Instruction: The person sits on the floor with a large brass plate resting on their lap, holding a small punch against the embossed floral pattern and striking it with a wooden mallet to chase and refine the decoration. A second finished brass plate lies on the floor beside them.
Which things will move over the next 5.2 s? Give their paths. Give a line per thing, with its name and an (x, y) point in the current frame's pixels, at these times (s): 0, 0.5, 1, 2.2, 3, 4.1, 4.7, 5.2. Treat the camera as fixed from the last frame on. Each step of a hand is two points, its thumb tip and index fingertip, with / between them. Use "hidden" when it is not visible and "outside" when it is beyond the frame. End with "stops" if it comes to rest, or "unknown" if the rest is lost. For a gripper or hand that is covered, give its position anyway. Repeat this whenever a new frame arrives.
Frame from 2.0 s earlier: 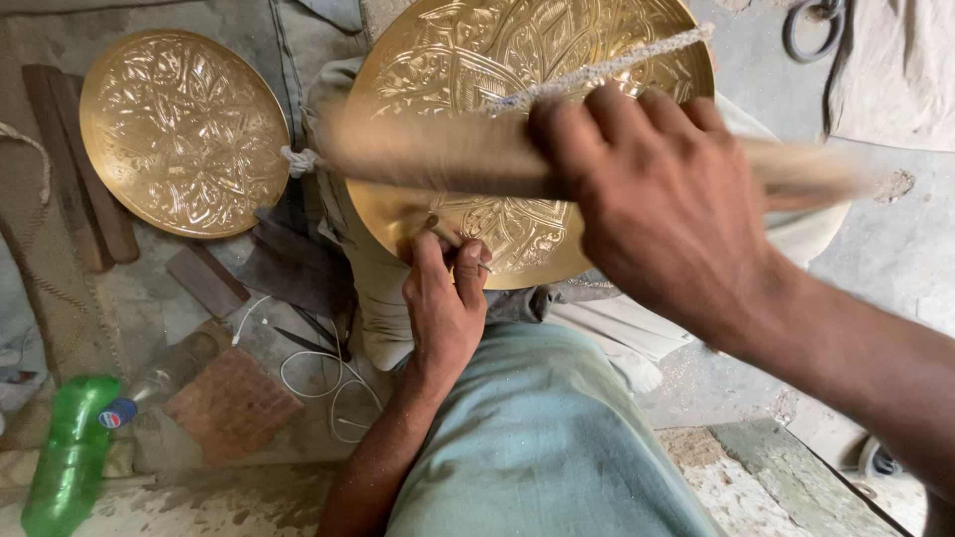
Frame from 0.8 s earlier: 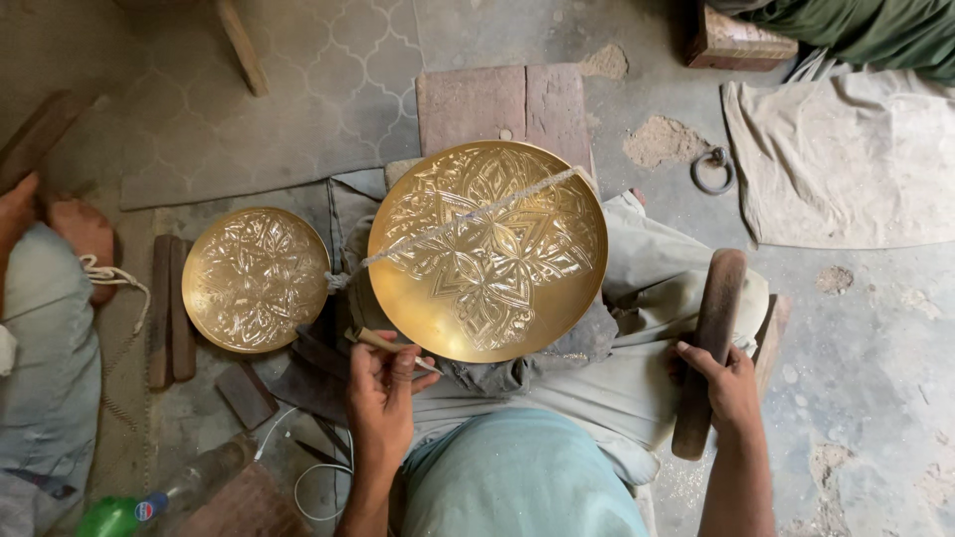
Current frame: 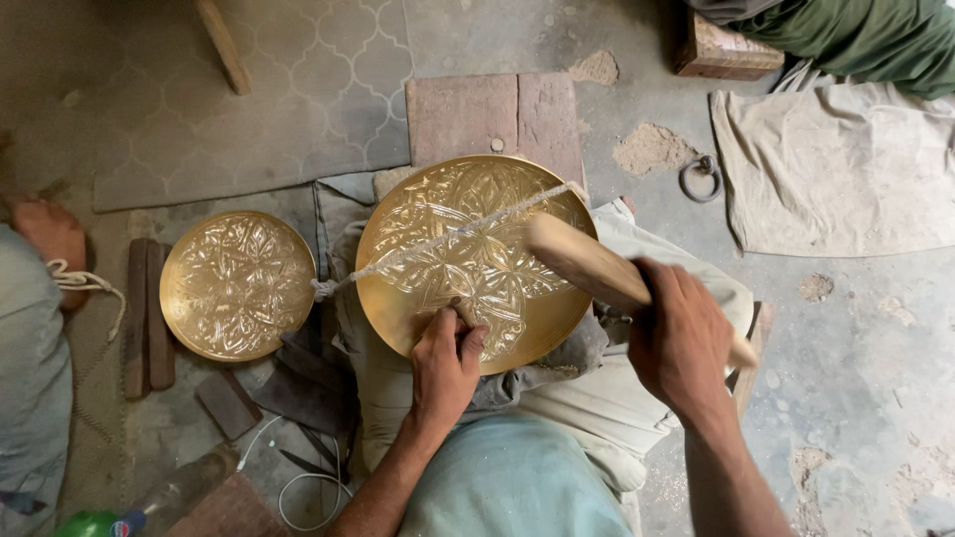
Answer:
long wooden mallet stick: (634, 291) (611, 272) (628, 281) (630, 283) (614, 273) (532, 253) (695, 268) (705, 349)
small engraving punch: (466, 313) (467, 318) (470, 321) (478, 318) (483, 327) (485, 324) (372, 351) (334, 289)
left hand: (488, 323)/(467, 321) (488, 324)/(469, 319) (490, 329)/(468, 328) (498, 340)/(481, 317) (496, 345)/(478, 319) (497, 347)/(482, 317) (407, 356)/(386, 345) (367, 296)/(348, 281)
right hand: (638, 309)/(637, 264) (576, 276)/(557, 245) (608, 295)/(588, 262) (617, 299)/(605, 264) (609, 296)/(590, 259) (611, 291)/(593, 247) (688, 334)/(716, 308) (675, 368)/(694, 351)

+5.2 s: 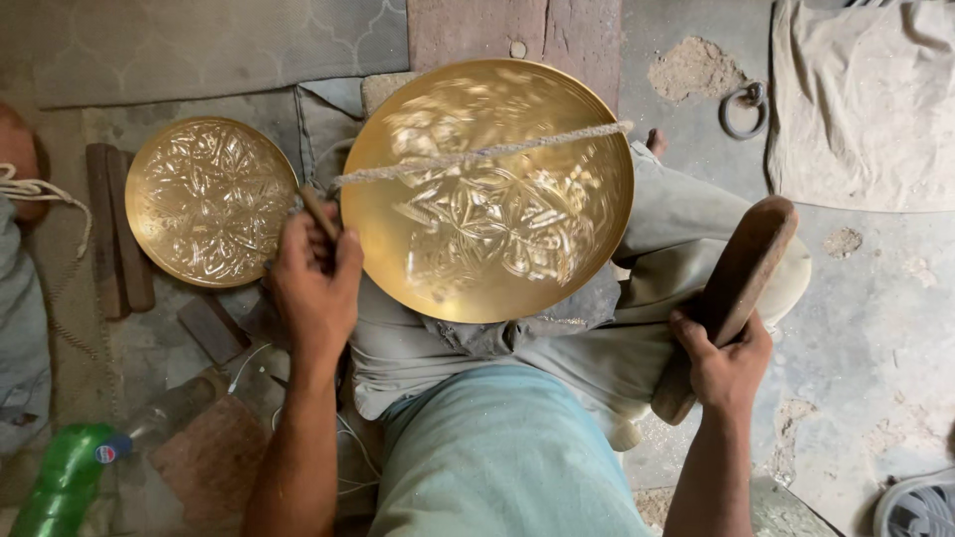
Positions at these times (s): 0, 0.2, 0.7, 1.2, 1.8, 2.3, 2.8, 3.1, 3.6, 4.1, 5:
long wooden mallet stick: (727, 309) (725, 307) (720, 285) (678, 287) (609, 355) stops
small engraving punch: (321, 215) (329, 173) (322, 262) (414, 286) (412, 310) (566, 319) (574, 298) (592, 299) (593, 301) (599, 303) (608, 307)
large engraved brass plate: (486, 191) (496, 189) (501, 182) (501, 182) (501, 182) (501, 182) (509, 173) (511, 174) stops
left hand: (358, 224)/(336, 206) (356, 191)/(333, 159) (362, 269)/(333, 250) (441, 300)/(419, 275) (440, 313)/(421, 292) (477, 356)/(448, 342) (479, 324)/(487, 305) (490, 319)/(492, 302) stops
right hand: (679, 318)/(702, 301) (680, 309)/(702, 295) (685, 282)/(708, 275) (660, 306)/(690, 281) (646, 309)/(670, 268) (536, 333)/(531, 309) (545, 310)/(537, 282) (563, 306)/(561, 285) (561, 307)/(558, 288) (568, 305)/(563, 289) (582, 317)/(576, 301)

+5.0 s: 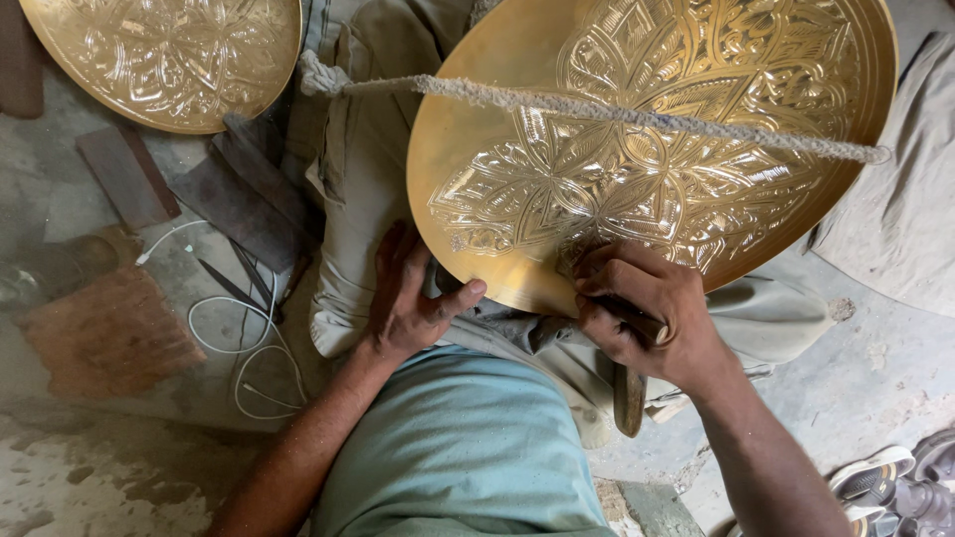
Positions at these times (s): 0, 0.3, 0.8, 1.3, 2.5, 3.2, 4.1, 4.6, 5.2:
small engraving punch: (624, 313) (626, 314) (633, 308) (592, 295) (573, 296) (581, 297) (582, 294) (909, 455) (616, 341)
large engraved brass plate: (651, 137) (650, 138) (651, 135) (639, 135) (622, 137) (624, 137) (618, 140) (606, 145) (606, 145)
left hand: (485, 277)/(503, 269) (484, 279)/(499, 272) (487, 279)/(500, 271) (478, 274)/(493, 268) (462, 271)/(481, 273) (465, 272)/(483, 272) (458, 273)/(475, 272) (408, 253)/(382, 213) (413, 226)/(391, 184)
right hand: (592, 315)/(589, 293) (588, 319)/(590, 299) (606, 329)/(611, 315) (560, 291)/(555, 274) (550, 312)/(539, 287) (561, 320)/(556, 300) (583, 321)/(583, 302) (887, 381)/(917, 389) (587, 329)/(613, 300)

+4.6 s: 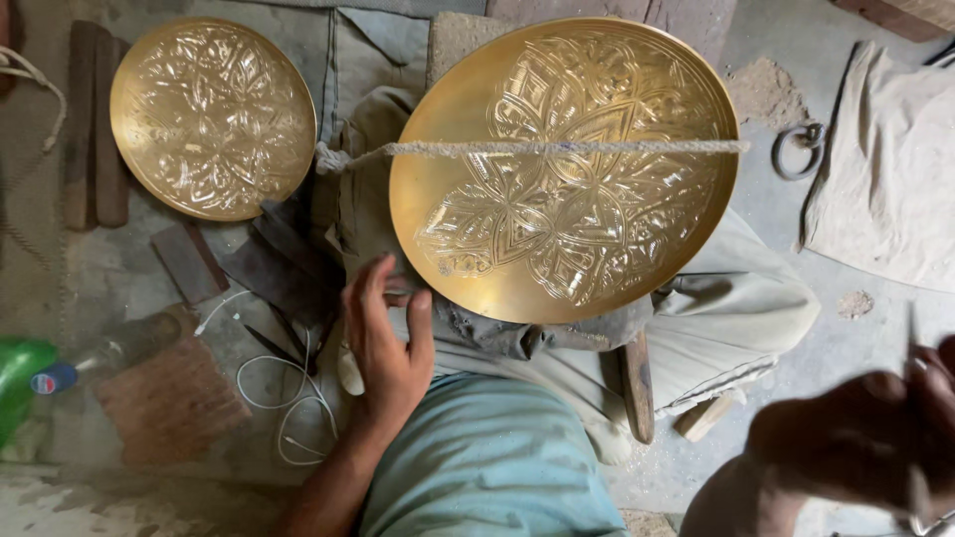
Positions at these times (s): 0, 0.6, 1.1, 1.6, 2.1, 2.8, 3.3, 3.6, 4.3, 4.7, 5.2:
long wooden mallet stick: (637, 383) (637, 383) (637, 383) (717, 344) (729, 241) (737, 241) (738, 215) (680, 184) (649, 177) (688, 201) (628, 218)
small engraving punch: (916, 418) (627, 355) (384, 273) (446, 220) (477, 213) (472, 227) (463, 229) (463, 218) (451, 228) (452, 252) (441, 272)
left hand: (425, 297)/(399, 265) (425, 270)/(402, 238) (392, 290)/(398, 273) (468, 238)/(452, 220) (487, 240)/(473, 207) (485, 242)/(473, 204) (482, 241)/(460, 216) (482, 240)/(460, 217) (480, 246)/(452, 238) (481, 250)/(451, 254) (472, 258)/(445, 259)
right hand: (875, 348)/(909, 354) (598, 347)/(617, 316) (665, 325)/(677, 304) (676, 359)/(701, 346) (664, 271)/(705, 217) (661, 231)/(659, 174) (657, 210)/(641, 161) (656, 202)/(654, 144) (644, 162)/(625, 118) (621, 188)/(607, 150) (608, 196)/(571, 142)

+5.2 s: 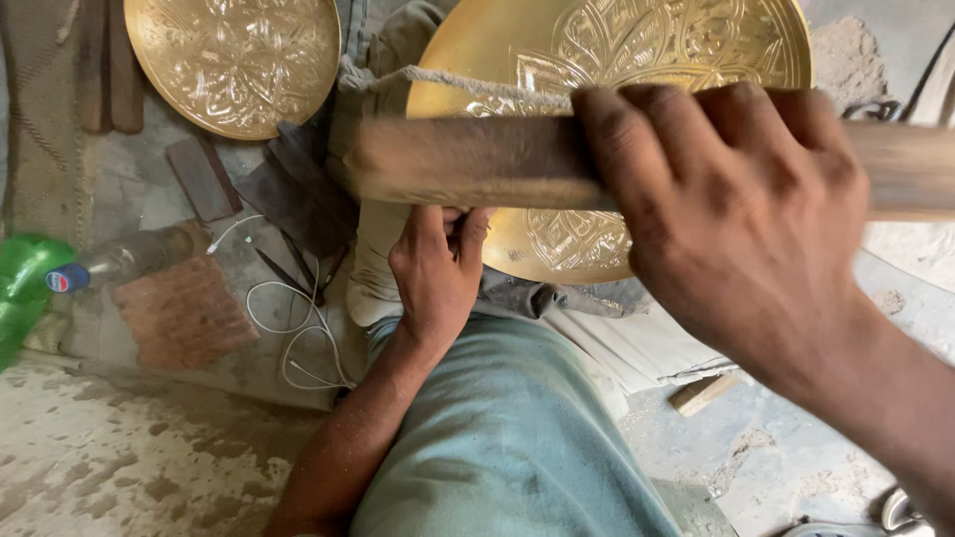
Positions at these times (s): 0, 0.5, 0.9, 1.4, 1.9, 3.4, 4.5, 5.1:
long wooden mallet stick: (664, 167) (675, 156) (683, 181) (712, 171) (668, 159) (647, 162) (640, 178) (624, 184)
small engraving punch: (455, 218) (485, 178) (487, 198) (478, 204) (475, 211) (483, 212) (480, 260) (487, 250)
left hand: (488, 207)/(461, 204) (511, 205)/(485, 184) (513, 209)/(478, 212) (508, 215)/(475, 218) (503, 214)/(468, 224) (516, 223)/(481, 233) (516, 248)/(491, 261) (517, 248)/(492, 258)
right hand: (643, 153)/(612, 87) (698, 137)/(701, 99) (674, 150)/(672, 103) (670, 131)/(655, 102) (660, 156)/(635, 103) (645, 165)/(655, 151) (580, 164)/(584, 134) (570, 183)/(578, 148)

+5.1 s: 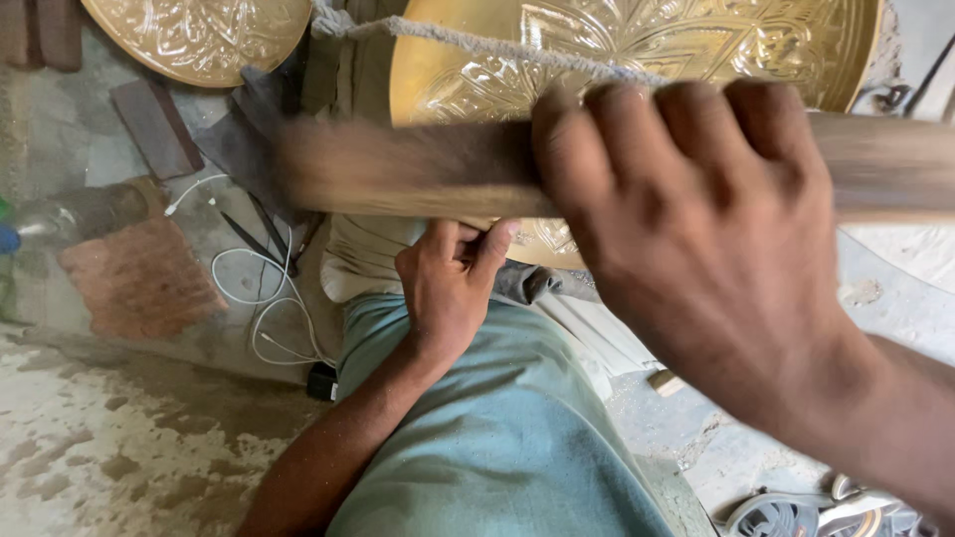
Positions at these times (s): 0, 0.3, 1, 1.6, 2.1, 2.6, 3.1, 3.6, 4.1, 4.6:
long wooden mallet stick: (634, 169) (705, 173) (770, 174) (685, 149) (705, 143) (719, 139) (691, 106) (711, 88) (695, 101) (739, 167)
small engraving punch: (475, 225) (467, 213) (445, 180) hidden hidden hidden (501, 160) (510, 162) (516, 168) (512, 178)
left hand: (507, 225)/(479, 234) (507, 230)/(486, 237) (488, 181)/(459, 164) (504, 173)/(470, 183) (516, 173)/(493, 167) (528, 179)/(506, 163) (538, 180)/(506, 173) (544, 187)/(515, 161) (544, 198)/(519, 176) (542, 203)/(514, 188)
right hand: (574, 163)/(587, 124) (570, 169)/(610, 148) (807, 222)/(805, 116) (719, 139)/(711, 61) (738, 134)/(707, 64) (748, 146)/(728, 42) (759, 169)/(779, 59) (768, 169)/(767, 82) (780, 192)/(750, 122) (763, 189)/(750, 130)

